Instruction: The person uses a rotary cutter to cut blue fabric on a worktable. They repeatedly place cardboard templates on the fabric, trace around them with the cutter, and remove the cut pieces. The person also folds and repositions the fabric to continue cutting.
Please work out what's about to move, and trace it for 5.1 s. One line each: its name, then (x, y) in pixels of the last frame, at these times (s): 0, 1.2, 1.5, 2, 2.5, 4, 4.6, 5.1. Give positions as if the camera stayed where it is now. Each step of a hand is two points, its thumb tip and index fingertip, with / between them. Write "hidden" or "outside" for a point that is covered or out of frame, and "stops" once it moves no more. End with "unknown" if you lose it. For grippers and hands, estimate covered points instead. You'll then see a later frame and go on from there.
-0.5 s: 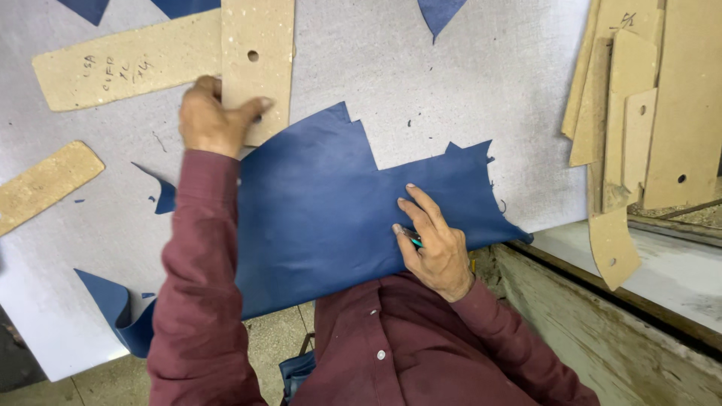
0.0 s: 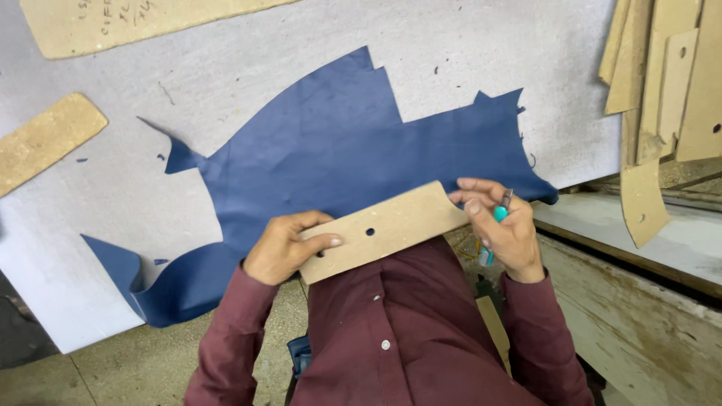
cardboard template with two holes: (381, 230) (337, 189) (298, 205) (291, 205) (316, 203) (300, 184) (298, 183) (306, 184)
teal and white cutter: (496, 220) (568, 215) (534, 212) (525, 217) (428, 222) (403, 223) (399, 223) (497, 193)
left hand: (329, 238)/(328, 226) (314, 231)/(289, 194) (280, 246)/(254, 215) (264, 254)/(233, 225) (264, 255)/(236, 228) (245, 240)/(235, 232) (238, 237)/(232, 234) (200, 230)/(181, 201)
right hand: (468, 204)/(464, 184) (471, 191)/(484, 153) (433, 223)/(446, 158) (422, 223)/(437, 159) (411, 211)/(408, 190) (398, 199)/(386, 178) (396, 203)/(383, 178) (478, 200)/(488, 179)

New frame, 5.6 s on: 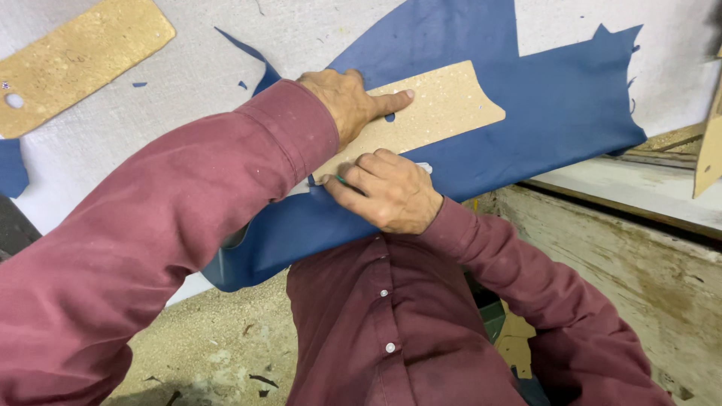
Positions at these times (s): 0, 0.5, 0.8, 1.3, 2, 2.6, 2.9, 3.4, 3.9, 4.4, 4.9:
cardboard template with two holes: (408, 116) (408, 116) (408, 116) (398, 115) (397, 114) (431, 89) stops
teal and white cutter: (378, 175) (514, 140) (603, 113) (518, 147) (513, 142) (541, 123) (384, 89) (401, 93) (587, 54) (473, 79) (511, 123)
left hand: (339, 128)/(405, 100) (321, 132)/(386, 113) (309, 140)/(380, 115) (303, 182)/(272, 147) (317, 185)/(294, 164) (401, 182)/(372, 144) (448, 207)/(408, 127) (450, 216)/(410, 144) (450, 216)/(410, 139) (432, 216)/(432, 115) (426, 219)/(427, 115)
right hand: (352, 196)/(327, 180) (438, 160)/(433, 144) (526, 133)/(515, 117) (497, 143)/(504, 111) (495, 136)/(498, 105) (533, 124)/(525, 92) (406, 107)/(391, 82) (326, 131)/(306, 110) (496, 72)/(480, 56) (483, 101)/(483, 76) (528, 142)/(522, 115)

